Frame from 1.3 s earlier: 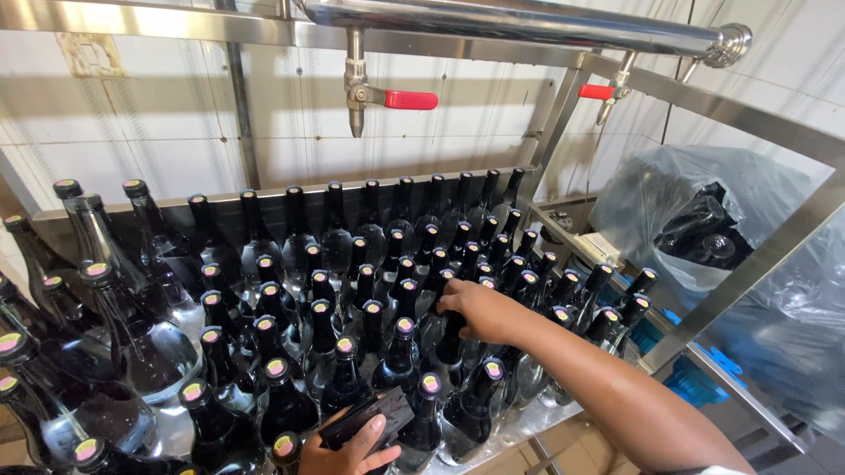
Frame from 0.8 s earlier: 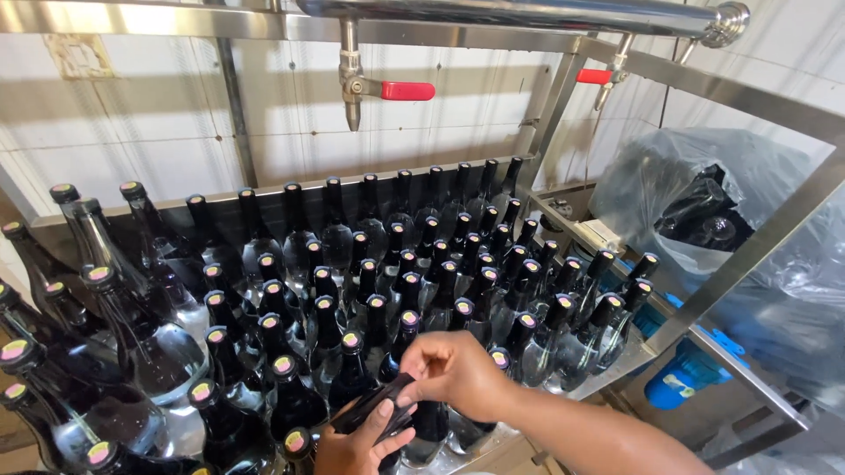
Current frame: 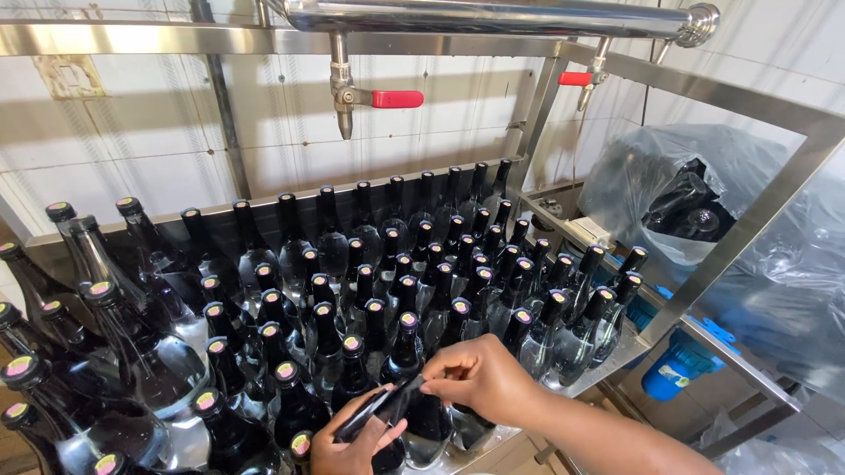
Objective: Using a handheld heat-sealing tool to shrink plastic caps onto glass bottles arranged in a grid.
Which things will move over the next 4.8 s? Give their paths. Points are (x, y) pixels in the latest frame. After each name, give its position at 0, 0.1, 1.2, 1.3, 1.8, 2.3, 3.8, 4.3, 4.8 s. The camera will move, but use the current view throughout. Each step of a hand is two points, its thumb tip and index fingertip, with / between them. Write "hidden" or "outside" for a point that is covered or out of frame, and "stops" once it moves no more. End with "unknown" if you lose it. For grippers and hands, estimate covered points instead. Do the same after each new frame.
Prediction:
stack of black shrink caps: (376, 410) (379, 412) (359, 413) (359, 414) (361, 415) (359, 420) (368, 471) outside (348, 473)
black plastic shrink cap: (404, 396) (410, 393) (406, 306) (405, 307) (402, 321) (399, 328) (406, 330) stops
black plastic shrink cap: hidden hidden hidden hidden hidden hidden (400, 463) outside (444, 370)
left hand: (382, 408)/(390, 391) (393, 407)/(395, 393) (369, 411)/(369, 396) (368, 410)/(368, 397) (373, 409)/(372, 396) (369, 410)/(371, 401) (378, 474)/(396, 453) outside/(383, 473) (368, 462)/(376, 444)
right hand: (420, 387)/(421, 392) (428, 385)/(436, 390) (407, 303)/(405, 309) (401, 301)/(402, 297) (413, 339)/(380, 315) (398, 354)/(392, 320) (414, 459)/(425, 455) outside (469, 371)/(458, 358)

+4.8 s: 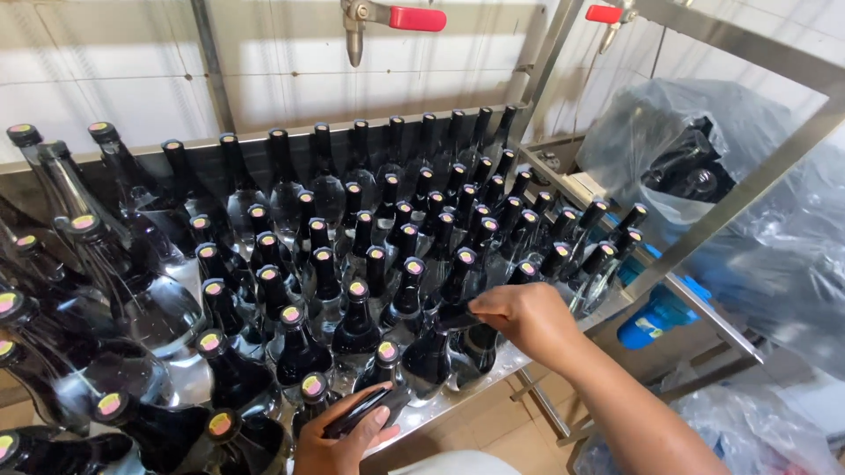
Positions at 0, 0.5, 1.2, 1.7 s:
stack of black shrink caps: (363, 412) (382, 404) (389, 399) (401, 397)
black plastic shrink cap: (456, 318) (443, 317) (452, 327) (460, 336)
left hand: (383, 402)/(389, 385) (404, 391)/(402, 377) (406, 386)/(395, 383) (427, 395)/(416, 380)
right hand: (479, 320)/(469, 307) (459, 339)/(445, 334) (443, 351)/(416, 301) (452, 377)/(448, 378)

